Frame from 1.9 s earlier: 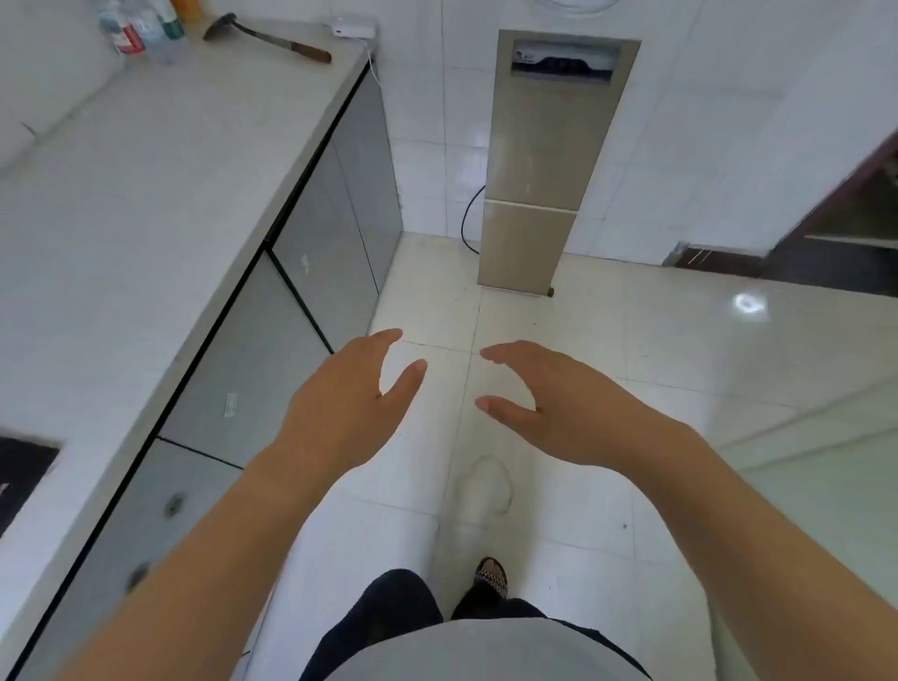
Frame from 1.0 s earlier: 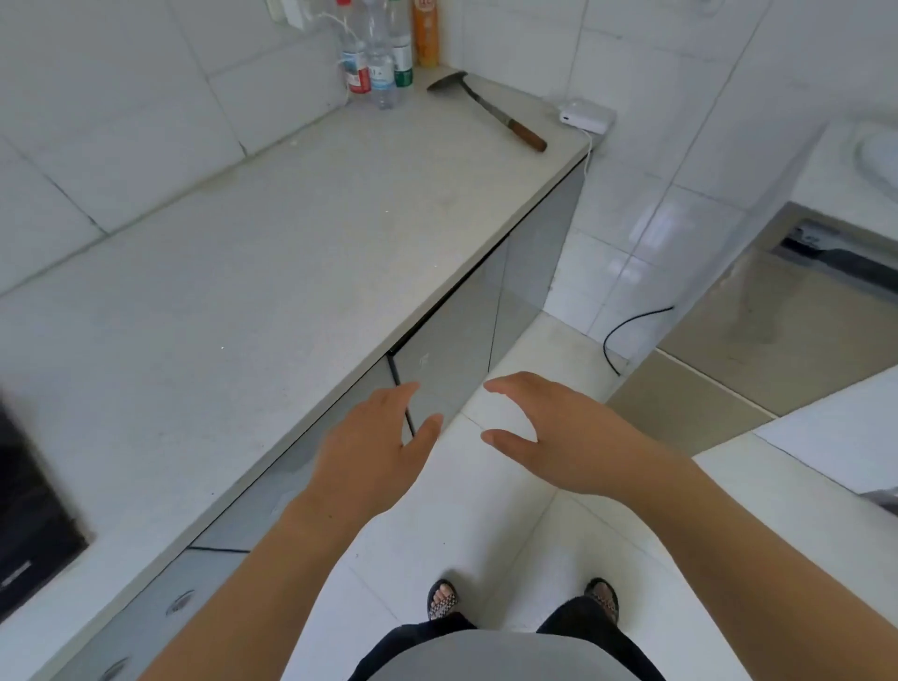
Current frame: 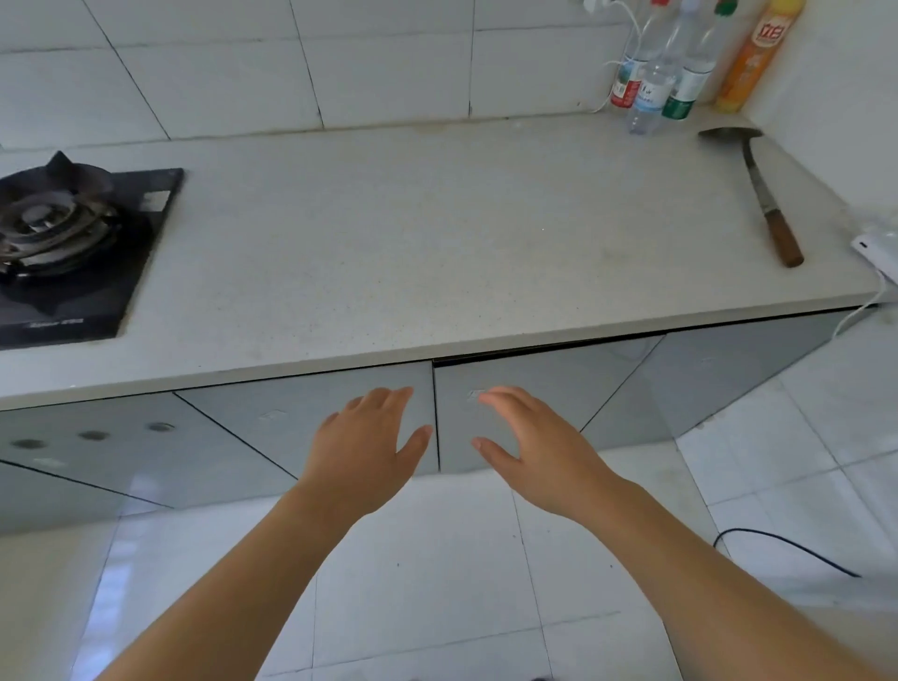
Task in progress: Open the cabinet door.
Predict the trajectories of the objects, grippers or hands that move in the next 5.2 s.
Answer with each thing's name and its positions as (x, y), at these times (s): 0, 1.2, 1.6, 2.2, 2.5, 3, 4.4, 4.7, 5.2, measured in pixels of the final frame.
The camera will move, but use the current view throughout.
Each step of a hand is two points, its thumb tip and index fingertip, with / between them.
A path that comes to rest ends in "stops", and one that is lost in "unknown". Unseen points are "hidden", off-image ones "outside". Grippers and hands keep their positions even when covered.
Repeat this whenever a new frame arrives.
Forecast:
grey cabinet door with black trim (right-hinged): (536, 396) (536, 396) (528, 400) (529, 420) (525, 423) (521, 439) (617, 522) (636, 535) (662, 539)
left hand: (428, 418)/(412, 376) (425, 406)/(410, 362) (424, 404)/(411, 362) (443, 411)/(453, 390) (450, 407)/(467, 399) (464, 431)/(479, 424) (691, 627)/(703, 590) (743, 636)/(750, 596) (794, 616)/(812, 583)
right hand: (473, 433)/(474, 389) (451, 396)/(460, 361) (444, 386)/(457, 361) (459, 427)/(471, 399) (460, 430)/(472, 399) (459, 465)/(502, 431) (641, 598)/(652, 587) (682, 608)/(696, 610) (735, 612)/(759, 615)

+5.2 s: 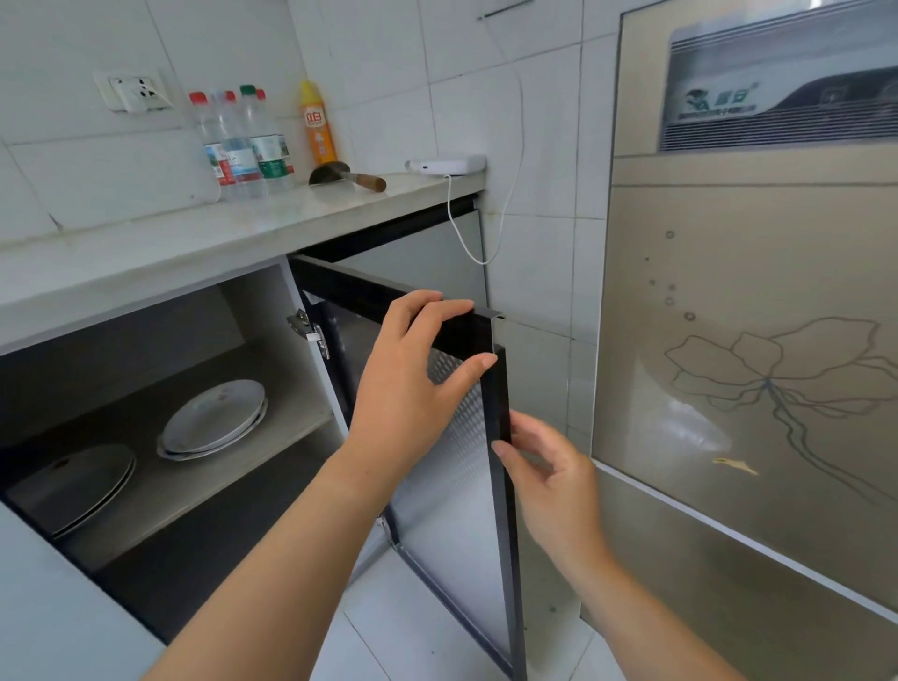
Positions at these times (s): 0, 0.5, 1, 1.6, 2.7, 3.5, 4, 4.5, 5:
grey cabinet door with black trim (right-hinged): (428, 466) (440, 454) (418, 444) (418, 444) (418, 444) (418, 444) hidden hidden hidden
grey cabinet door with black trim (left-hinged): (49, 615) (49, 615) (49, 615) (49, 615) outside outside outside outside outside
left hand: (491, 355)/(472, 303) (516, 339)/(493, 287) (464, 374)/(447, 301) (53, 494)/(47, 431) outside outside outside outside outside
right hand: (498, 446)/(498, 411) (519, 423)/(518, 390) (502, 441)/(508, 410) (154, 491)/(159, 463) outside outside outside outside outside

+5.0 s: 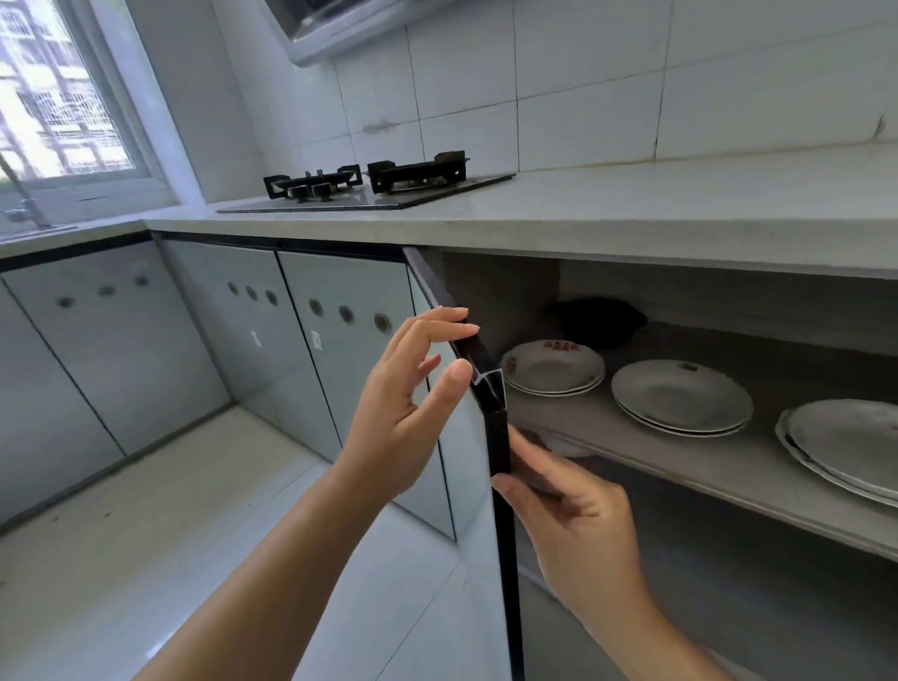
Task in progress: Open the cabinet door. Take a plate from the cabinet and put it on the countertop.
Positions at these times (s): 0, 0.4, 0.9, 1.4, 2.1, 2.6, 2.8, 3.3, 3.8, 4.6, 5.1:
grey cabinet door with black trim (left-hinged): (466, 484) (426, 482) (392, 480) (356, 462) (321, 467) (380, 369) stops
left hand: (465, 354)/(482, 331) (378, 379)/(401, 346) (258, 388)/(299, 356) (157, 383)/(212, 352) (140, 395)/(159, 347) (423, 391)/(433, 361) (485, 377)/(496, 354) (507, 349)/(518, 337) (513, 349)/(518, 337) (515, 356)/(513, 355) (514, 368)/(517, 362)
right hand: (495, 488)/(497, 425) (397, 510)/(402, 434) (278, 522)/(299, 436) (203, 501)/(195, 425) (332, 481)/(348, 425) (506, 441)/(524, 396) (545, 429)/(560, 387) (549, 380)/(573, 360) (557, 374)/(578, 367) (563, 380)/(587, 369) (559, 382)/(576, 380)

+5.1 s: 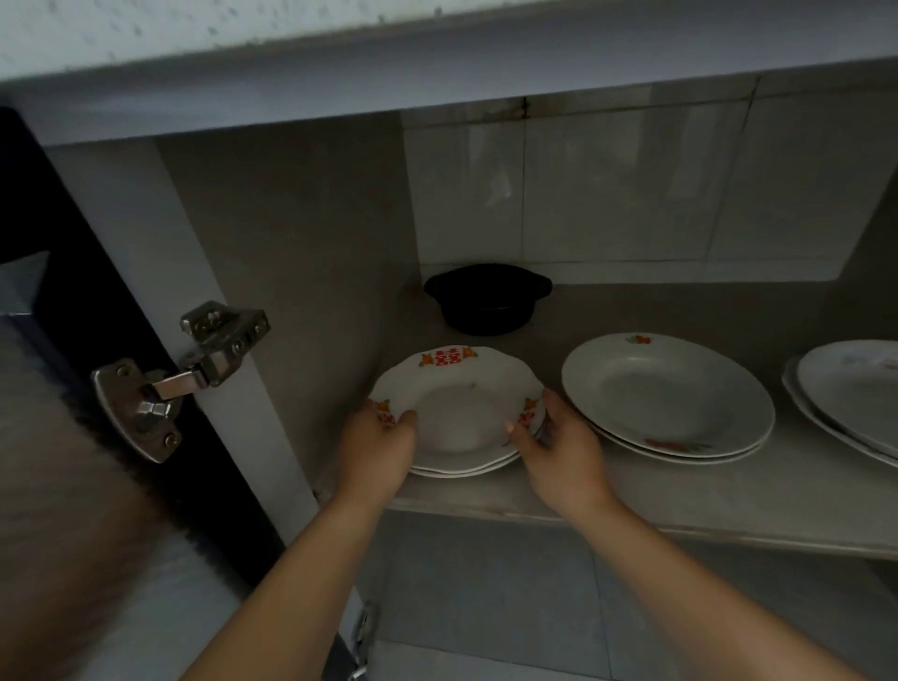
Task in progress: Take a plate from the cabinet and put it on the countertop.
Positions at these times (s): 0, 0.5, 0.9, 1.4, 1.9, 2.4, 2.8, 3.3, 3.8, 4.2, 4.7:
stack of white plates with red and orange pattern: (456, 409) (458, 441) (462, 458) (462, 459) (508, 532) outside hidden hidden hidden hidden hidden
left hand: (409, 410)/(409, 394) (384, 447)/(380, 420) (384, 481)/(391, 447) (393, 484)/(398, 436) (419, 559)/(410, 489) outside/(436, 641) unknown
right hand: (503, 420)/(515, 401) (516, 460)/(520, 418) (530, 477)/(532, 427) (529, 478)/(527, 429) (600, 554)/(597, 487) outside unknown

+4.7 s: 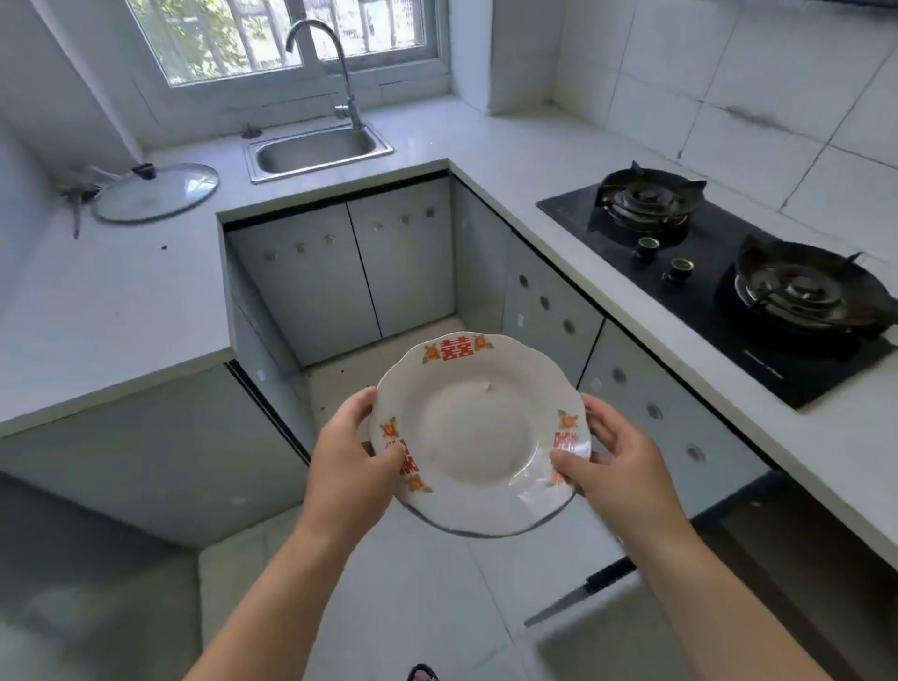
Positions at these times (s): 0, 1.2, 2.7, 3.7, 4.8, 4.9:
stack of white plates with red and orange pattern: (480, 433) (424, 153) (480, 84) (532, 95) (544, 107) (544, 107)
left hand: (401, 445)/(388, 383) (388, 152)/(388, 128) (457, 82)/(463, 73) (513, 88)/(521, 82) (526, 100)/(534, 93) (527, 101)/(535, 93)
right hand: (554, 454)/(567, 394) (457, 164)/(462, 136) (497, 93)/(501, 72) (543, 103)/(551, 92) (554, 114)/(564, 107) (554, 115)/(564, 106)

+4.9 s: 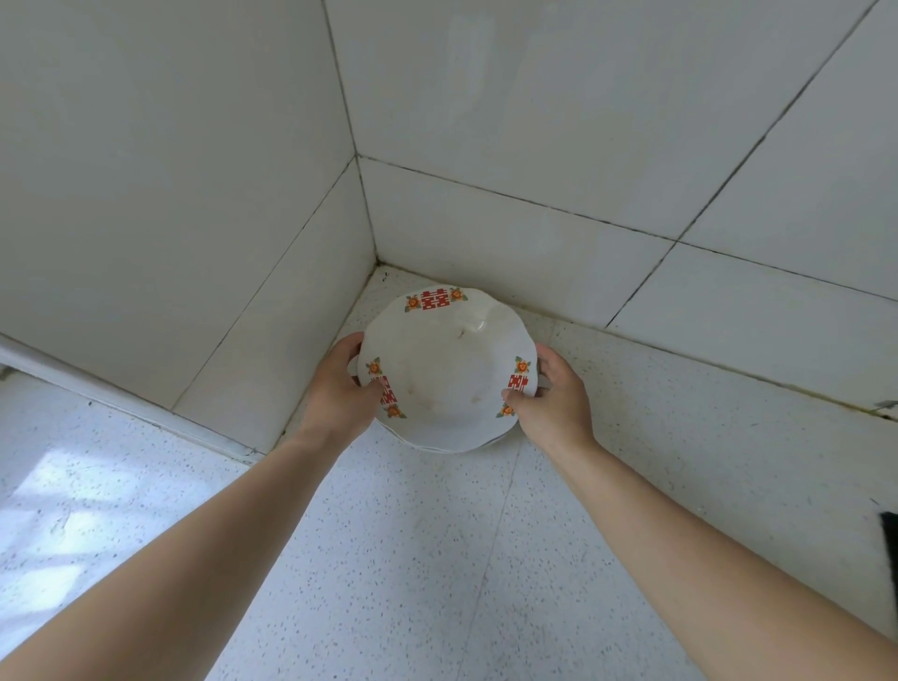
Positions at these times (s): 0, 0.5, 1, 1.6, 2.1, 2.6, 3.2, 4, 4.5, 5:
left hand: (383, 377)/(385, 332) (389, 371)/(377, 327) (421, 421)/(395, 364) outside unknown
right hand: (508, 395)/(516, 352) (506, 391)/(516, 350) (518, 415)/(541, 362) outside unknown

